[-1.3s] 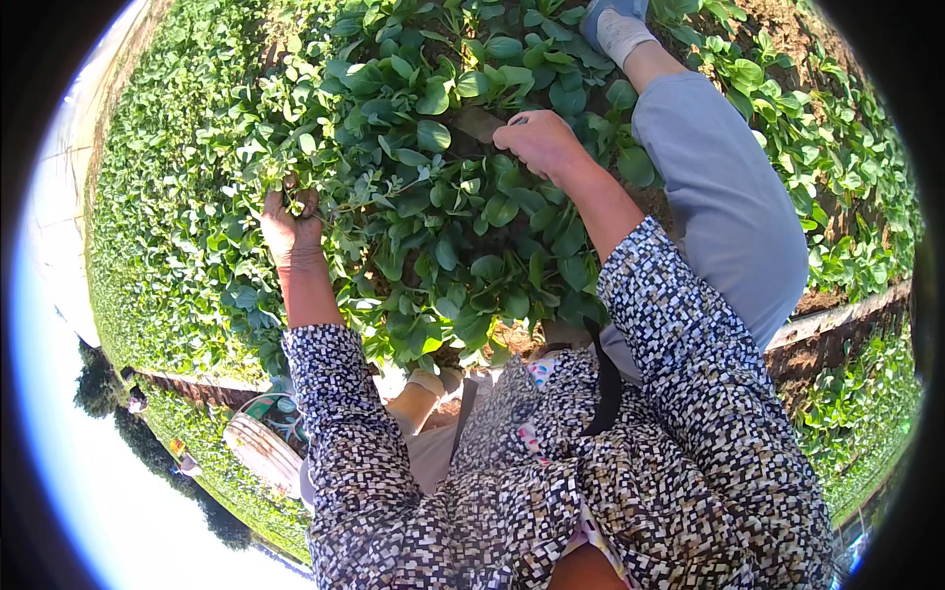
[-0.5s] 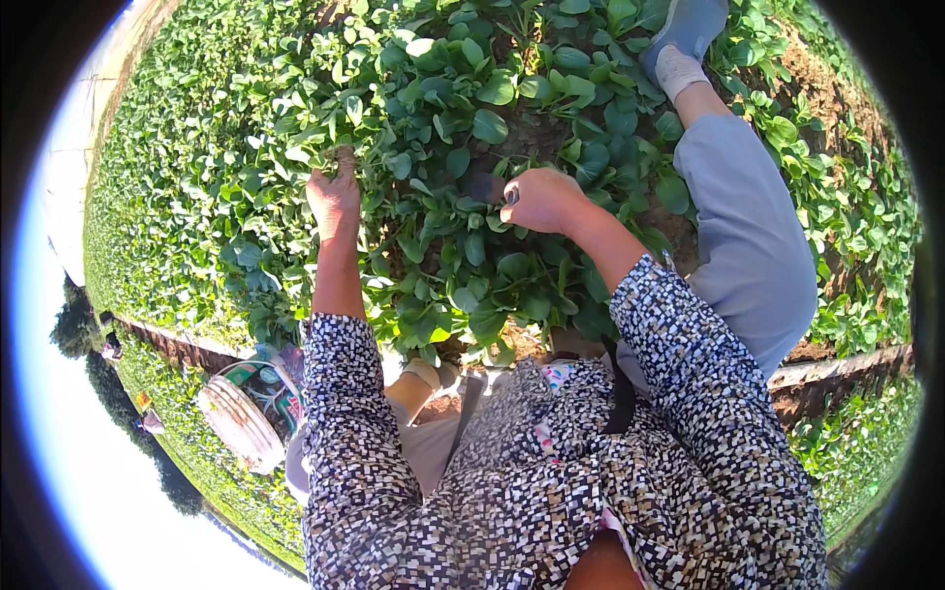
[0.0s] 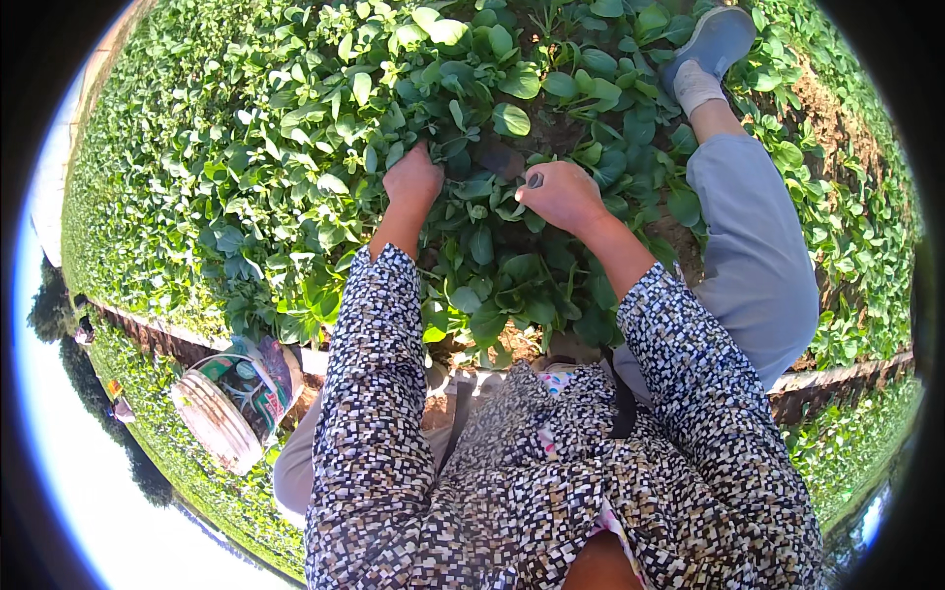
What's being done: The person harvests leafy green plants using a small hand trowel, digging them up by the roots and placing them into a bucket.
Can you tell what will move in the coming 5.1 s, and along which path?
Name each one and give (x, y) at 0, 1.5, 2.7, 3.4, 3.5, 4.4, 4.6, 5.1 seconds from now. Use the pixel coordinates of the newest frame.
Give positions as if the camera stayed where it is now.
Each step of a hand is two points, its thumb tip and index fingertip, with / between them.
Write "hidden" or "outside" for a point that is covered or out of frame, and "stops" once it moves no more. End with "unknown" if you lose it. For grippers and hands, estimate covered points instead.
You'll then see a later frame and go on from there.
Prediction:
small metal hand trowel: (512, 168) (502, 186) (473, 155) (471, 149) (467, 149) (476, 138) (473, 138) (465, 126)
bunch of leafy green plants: (411, 145) (377, 164) (411, 108) (411, 87) (420, 83) (419, 94) (418, 94) (421, 103)
left hand: (439, 165)/(422, 145) (393, 161)/(387, 160) (421, 102)/(428, 114) (442, 85)/(434, 90) (442, 88)/(432, 91) (431, 92)/(434, 97) (432, 90)/(440, 92) (409, 97)/(420, 93)
right hand: (523, 193)/(536, 192) (510, 205)/(522, 209) (470, 173)/(478, 180) (464, 159)/(476, 164) (462, 155)/(472, 158) (465, 151)/(477, 161) (468, 147)/(479, 150) (464, 161)/(472, 160)

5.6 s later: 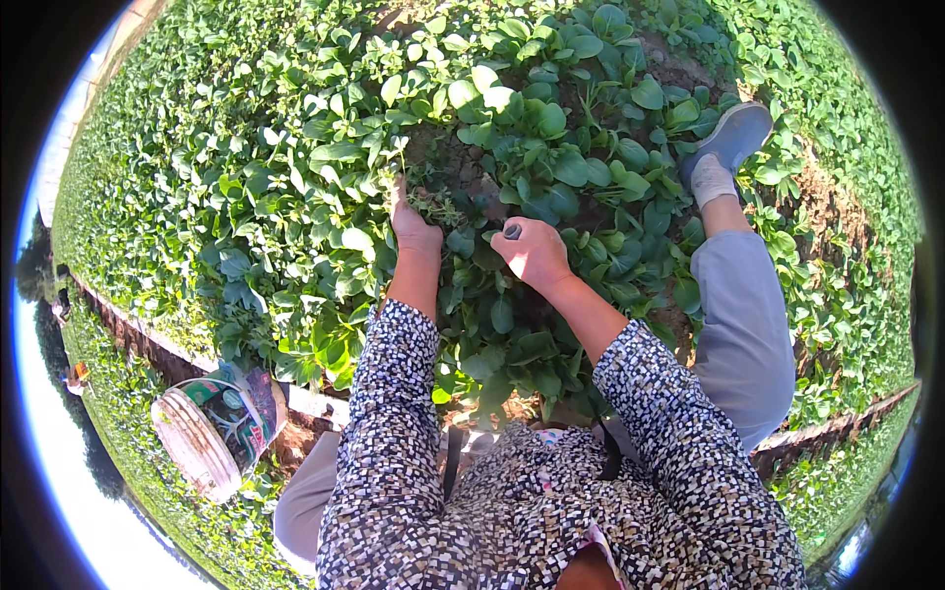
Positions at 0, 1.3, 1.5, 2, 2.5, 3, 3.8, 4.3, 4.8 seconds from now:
small metal hand trowel: (498, 211) (537, 196) (522, 210) (549, 253) (560, 260) (620, 287) (572, 306) (555, 345) (513, 363)
bunch of leafy green plants: (430, 202) (479, 149) (460, 178) (164, 159) (182, 405) hidden hidden hidden hidden
left hand: (403, 176)/(415, 172) (477, 119)/(486, 129) (478, 174)/(459, 176) (193, 168)/(200, 159) (190, 411)/(186, 416) (156, 338)/(143, 324) (321, 350)/(314, 310) (317, 331)/(312, 288) (308, 338)/(296, 294)
right hand: (498, 236)/(511, 243) (530, 210)/(540, 216) (524, 227)/(533, 227) (564, 265)/(574, 271) (573, 274)/(583, 282) (631, 311)/(639, 319) (569, 333)/(577, 324) (562, 373)/(578, 364) (536, 400)/(554, 385)

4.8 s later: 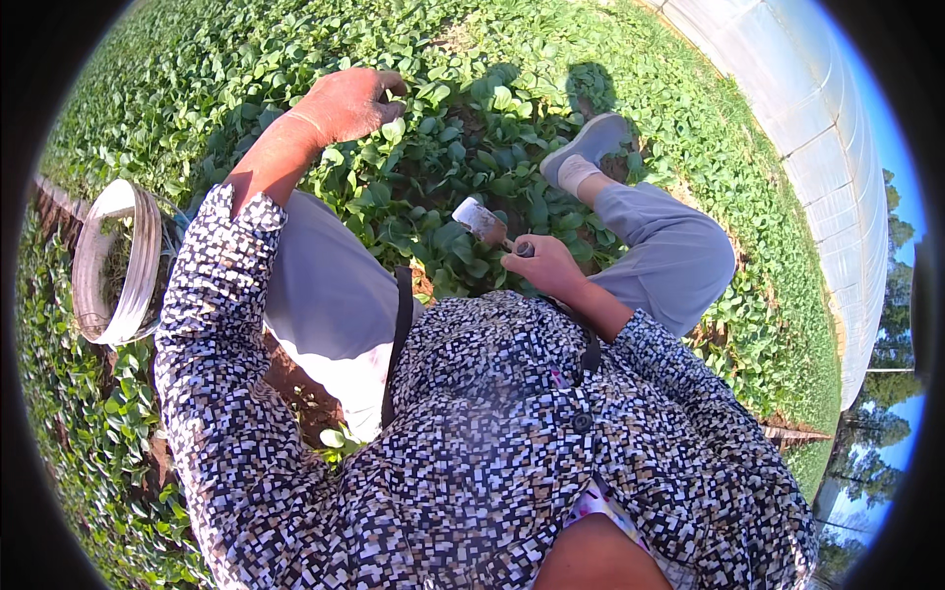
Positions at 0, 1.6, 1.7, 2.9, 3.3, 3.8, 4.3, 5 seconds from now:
small metal hand trowel: (492, 230) (452, 256) (451, 256) (535, 169) (532, 202) (545, 203) (548, 209) (552, 200)
left hand: (400, 107)/(400, 89) (373, 136)/(374, 118) (374, 139)/(374, 122) (479, 250)/(483, 224) (479, 285)/(489, 261) (511, 205)/(502, 200) (509, 245)/(489, 236) (497, 237)/(493, 238)
right hand: (508, 261)/(518, 261) (472, 287)/(483, 286) (471, 288)/(483, 287) (560, 198)/(576, 200) (557, 226)/(567, 227) (559, 232)/(562, 233) (570, 236)/(573, 236) (573, 229)/(577, 229)

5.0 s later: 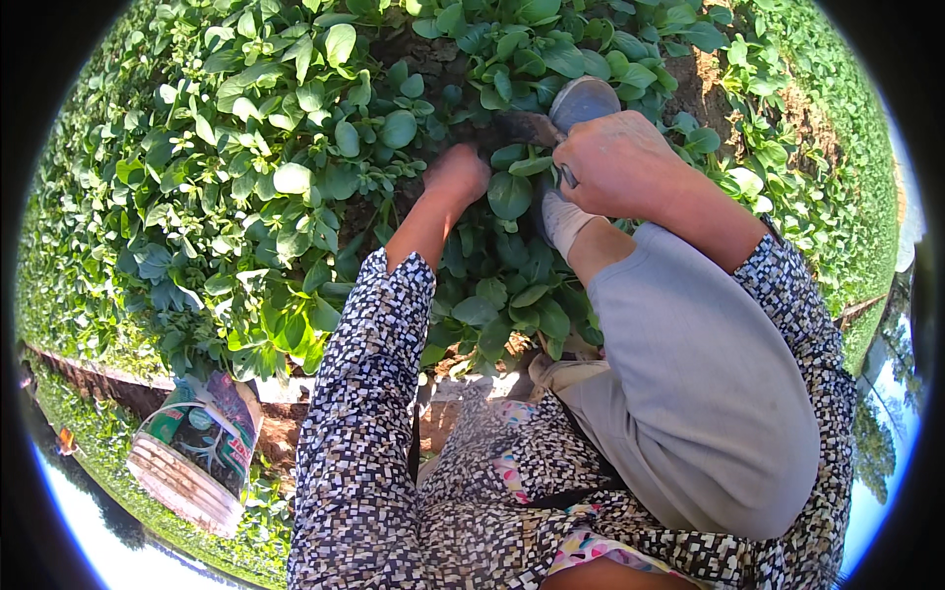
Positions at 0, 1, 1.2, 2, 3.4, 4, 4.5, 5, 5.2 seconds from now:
small metal hand trowel: (537, 133) (532, 138) (532, 145) (532, 151) (516, 156) (515, 164) (511, 156) (507, 140) (498, 151)
bunch of small leafy green plants: hidden hidden hidden (431, 130) (426, 130) (395, 164) (419, 136) (354, 173) (363, 164)
left hand: (482, 162)/(479, 157) (481, 151)/(473, 144) (480, 150)/(472, 141) (441, 128)/(446, 135) (453, 130)/(430, 140) (420, 171)/(407, 157) (431, 133)/(415, 141) (349, 163)/(356, 157) (382, 168)/(376, 155)
right hand: (579, 180)/(587, 172) (570, 160)/(574, 151) (563, 165)/(564, 155) (557, 166)/(572, 168) (542, 181)/(557, 181) (549, 197)/(553, 199) (535, 186)/(546, 186) (531, 178)/(531, 176) (529, 185)/(528, 182)

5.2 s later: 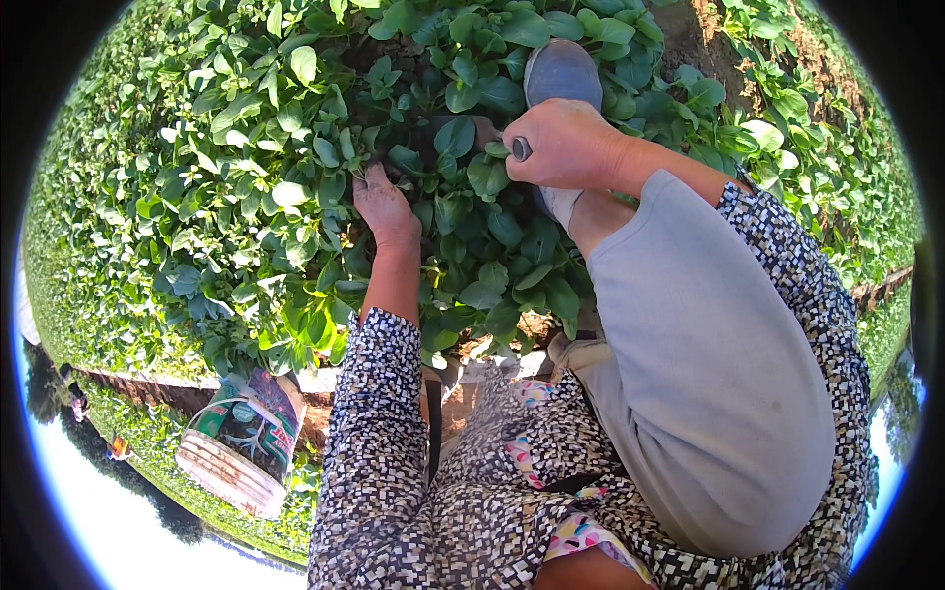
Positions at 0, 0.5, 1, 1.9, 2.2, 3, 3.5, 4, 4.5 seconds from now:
small metal hand trowel: (489, 134) (479, 139) (480, 144) (472, 148) (471, 148) (477, 145) (467, 143) (449, 144) (404, 159)
bunch of small leafy green plants: (366, 164) (396, 139) (389, 150) (389, 140) (373, 158) (399, 201) (376, 162) (360, 171) (355, 183)
left hand: (385, 165)/(378, 153) (408, 143)/(402, 135) (399, 148)/(394, 140) (401, 137)/(390, 139) (384, 146)/(392, 151) (382, 189)/(383, 180) (405, 157)/(379, 146) (377, 168)/(375, 172) (359, 178)/(354, 175)
right hand: (524, 165)/(525, 161) (491, 159)/(506, 155) (492, 164)/(503, 161) (480, 168)/(494, 166) (505, 169)/(509, 166) (503, 171)/(514, 165) (500, 177)/(510, 168) (460, 157)/(469, 167) (444, 177)/(449, 169)

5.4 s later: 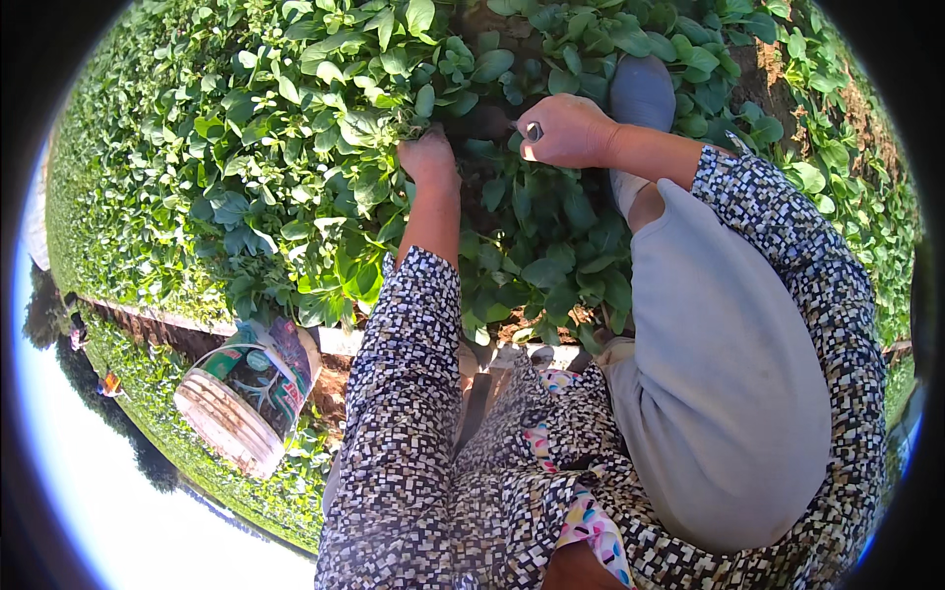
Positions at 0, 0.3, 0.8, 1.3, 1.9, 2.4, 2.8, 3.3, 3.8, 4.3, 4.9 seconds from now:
small metal hand trowel: (499, 125) (504, 119) (505, 121) (487, 121) (512, 127) (550, 95) (544, 91) (529, 96) (530, 98) (559, 84) (551, 69)
bunch of small leafy green plants: (412, 130) (420, 112) (384, 152) (389, 141) (455, 161) (433, 113) (441, 91) (423, 75) (437, 85) (489, 45) (446, 76)
left hand: (443, 133)/(434, 127) (442, 143)/(424, 130) (409, 165)/(398, 148) (396, 135)/(407, 135) (434, 124)/(441, 125) (471, 133)/(461, 103) (481, 94)/(455, 95) (452, 89)/(449, 79) (465, 92)/(461, 82) (485, 68)/(479, 59) (469, 84)/(476, 80)
right hand: (540, 148)/(548, 145) (512, 137)/(518, 135) (526, 143)/(526, 139) (504, 138)/(521, 140) (560, 147)/(572, 142) (584, 124)/(593, 126) (571, 119)/(577, 120) (538, 116)/(547, 118) (546, 118)/(550, 113) (560, 107)/(564, 110) (588, 106)/(601, 111)

